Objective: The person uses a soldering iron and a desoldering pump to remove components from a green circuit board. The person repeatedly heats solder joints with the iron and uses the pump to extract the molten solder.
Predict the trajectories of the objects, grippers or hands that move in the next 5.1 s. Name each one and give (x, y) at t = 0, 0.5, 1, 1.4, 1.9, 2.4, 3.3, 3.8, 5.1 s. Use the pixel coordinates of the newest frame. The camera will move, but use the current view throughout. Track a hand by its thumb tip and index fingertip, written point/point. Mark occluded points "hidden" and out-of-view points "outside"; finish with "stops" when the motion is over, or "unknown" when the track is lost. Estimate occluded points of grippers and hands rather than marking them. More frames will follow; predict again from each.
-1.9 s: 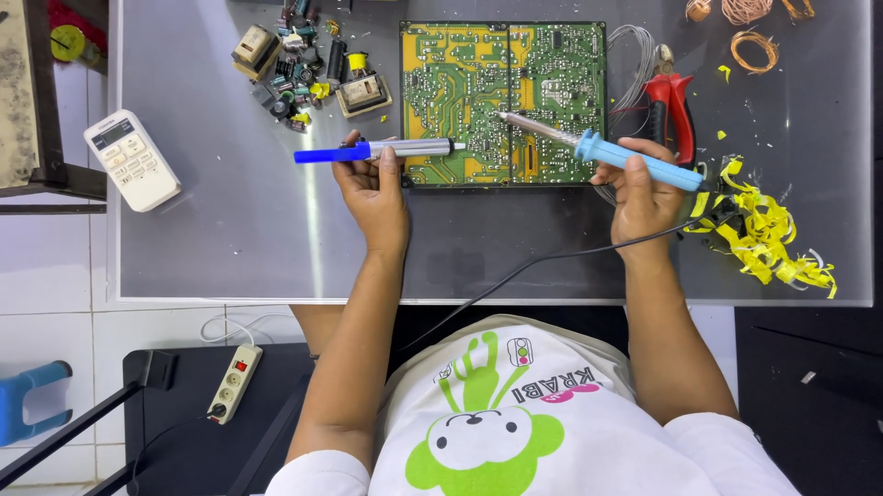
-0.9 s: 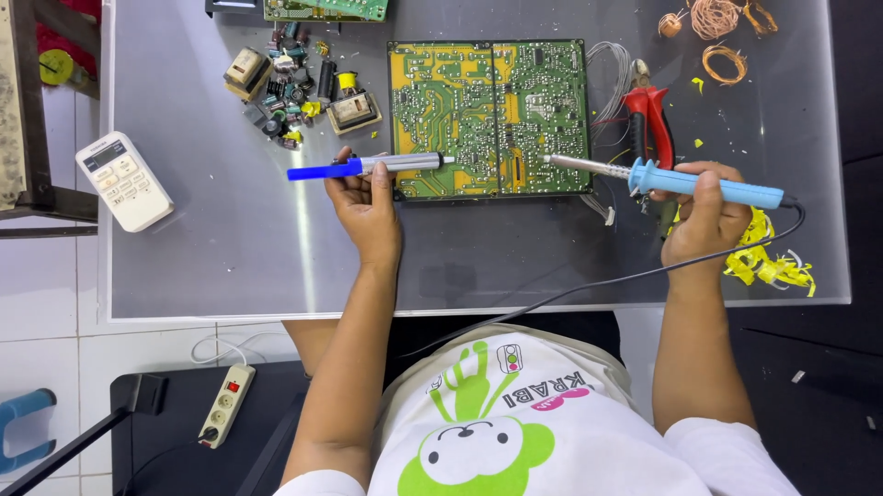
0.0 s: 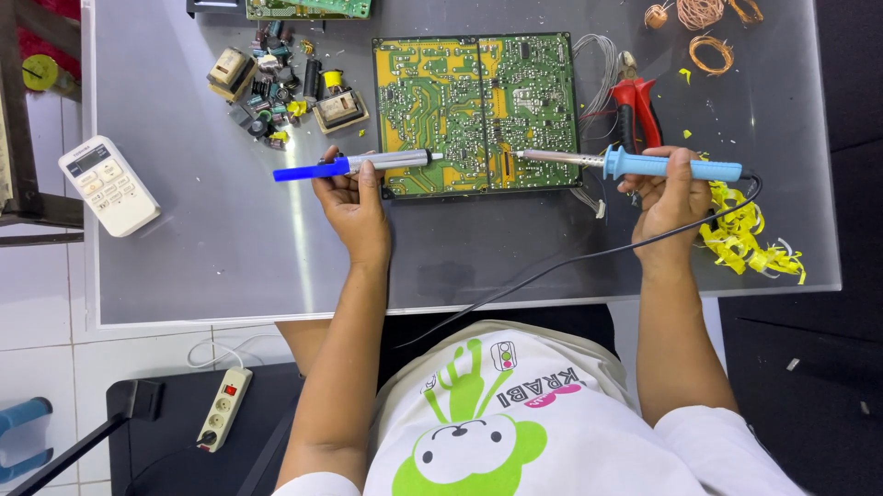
soldering iron with light blue handle: (629, 164) (641, 166) (673, 139) (630, 149) (638, 146) stops
blue and silver desoldering pump: (357, 164) (358, 166) (358, 165) (364, 160) (432, 115) (480, 96) (507, 90) (423, 105) (504, 93)
left hand: (364, 164)/(332, 151) (364, 165)/(332, 151) (352, 168)/(333, 152) (361, 157)/(343, 142) (435, 101)/(423, 72) (499, 85)/(477, 47) (521, 91)/(532, 72) (410, 80)/(422, 52) (530, 96)/(526, 51)
right hand: (686, 152)/(649, 152) (698, 155)/(660, 153) (738, 129)/(690, 137) (689, 134)/(648, 136) (699, 140)/(651, 139) (693, 140)/(650, 139) stops

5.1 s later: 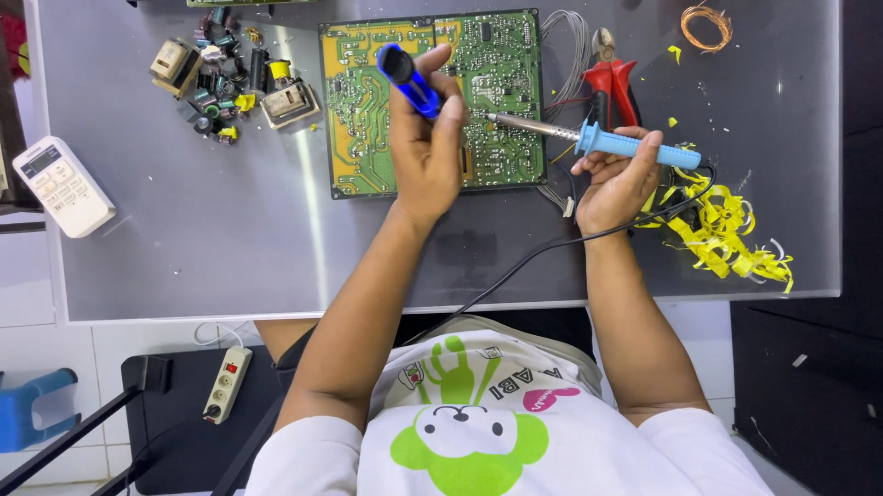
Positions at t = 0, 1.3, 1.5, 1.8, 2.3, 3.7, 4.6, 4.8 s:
blue and silver desoldering pump: (425, 101) (426, 100) (469, 102) (450, 107) (298, 118) (455, 107) (328, 128) (383, 127)
left hand: (455, 103)/(445, 54) (425, 90)/(438, 60) (494, 104)/(481, 58) (478, 110)/(465, 59) (256, 95)/(295, 76) (482, 109)/(474, 68) (298, 110)/(294, 72) (361, 110)/(362, 75)

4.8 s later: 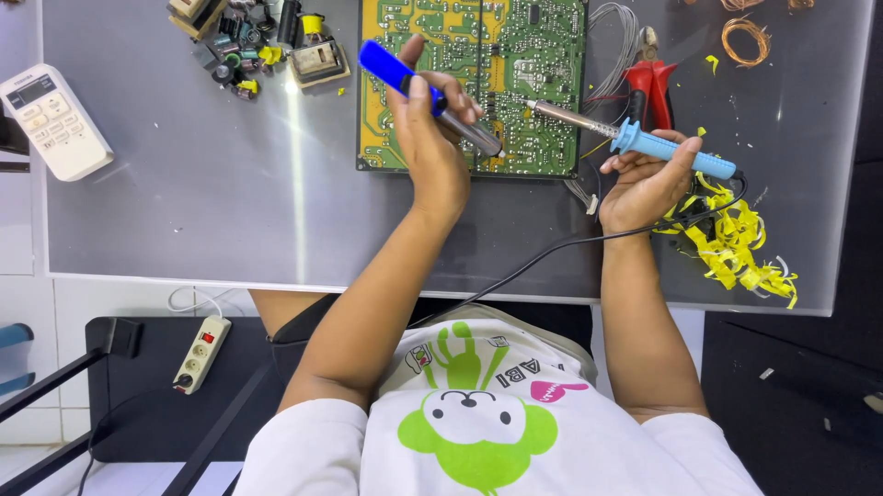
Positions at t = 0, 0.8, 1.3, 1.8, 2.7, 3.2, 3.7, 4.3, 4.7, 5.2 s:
blue and silver desoldering pump: (433, 101) (491, 95) (474, 91) (320, 85) (486, 105) (519, 96) (363, 97) (416, 102) (497, 98) (572, 110)
left hand: (416, 79)/(417, 42) (500, 93)/(499, 42) (502, 99)/(498, 50) (280, 58)/(326, 46) (489, 97)/(515, 77) (539, 112)/(543, 77) (328, 80)/(389, 110) (412, 89)/(433, 70) (502, 90)/(526, 69) (594, 125)/(595, 80)

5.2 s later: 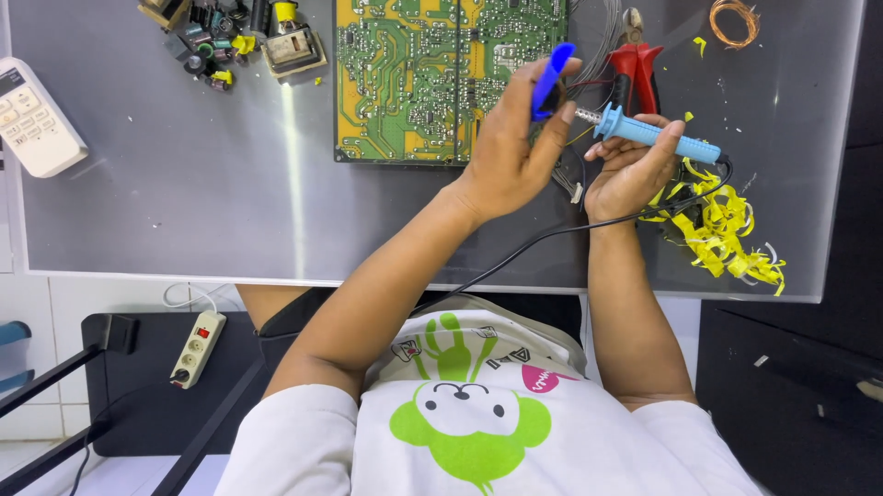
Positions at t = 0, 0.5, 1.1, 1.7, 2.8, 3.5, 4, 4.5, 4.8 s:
blue and silver desoldering pump: (546, 96) (422, 78) (295, 84) (455, 76) (368, 68) (371, 81) (464, 77) (519, 93) (439, 84)
left hand: (569, 111)/(569, 64) (389, 83)/(462, 78) (271, 61)/(291, 41) (460, 68)/(476, 34) (319, 38)/(403, 76) (355, 66)/(376, 42) (472, 67)/(490, 44) (534, 103)/(531, 50) (416, 90)/(473, 76)

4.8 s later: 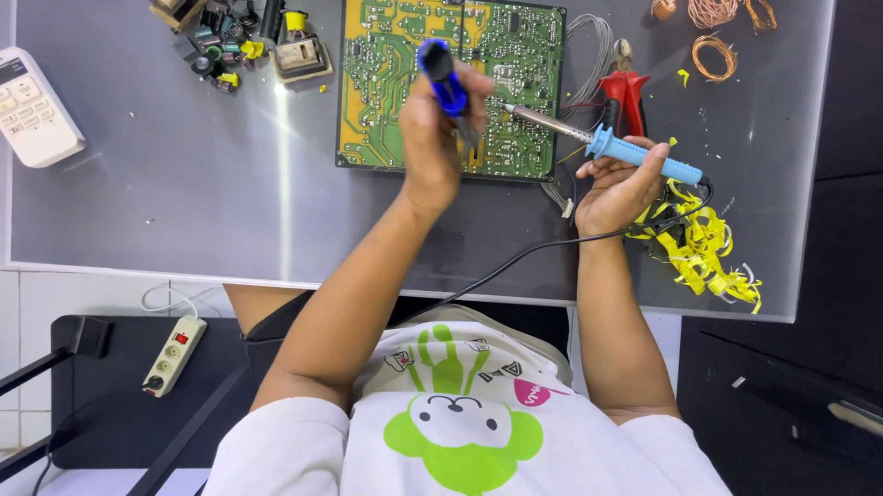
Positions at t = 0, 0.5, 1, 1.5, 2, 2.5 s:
blue and silver desoldering pump: (450, 94) (272, 88) (273, 93) (304, 124) (313, 126) (314, 128)
left hand: (428, 97)/(481, 88) (239, 61)/(215, 25) (253, 81)/(245, 44) (278, 112)/(267, 95) (292, 117)/(282, 100) (296, 116)/(288, 106)

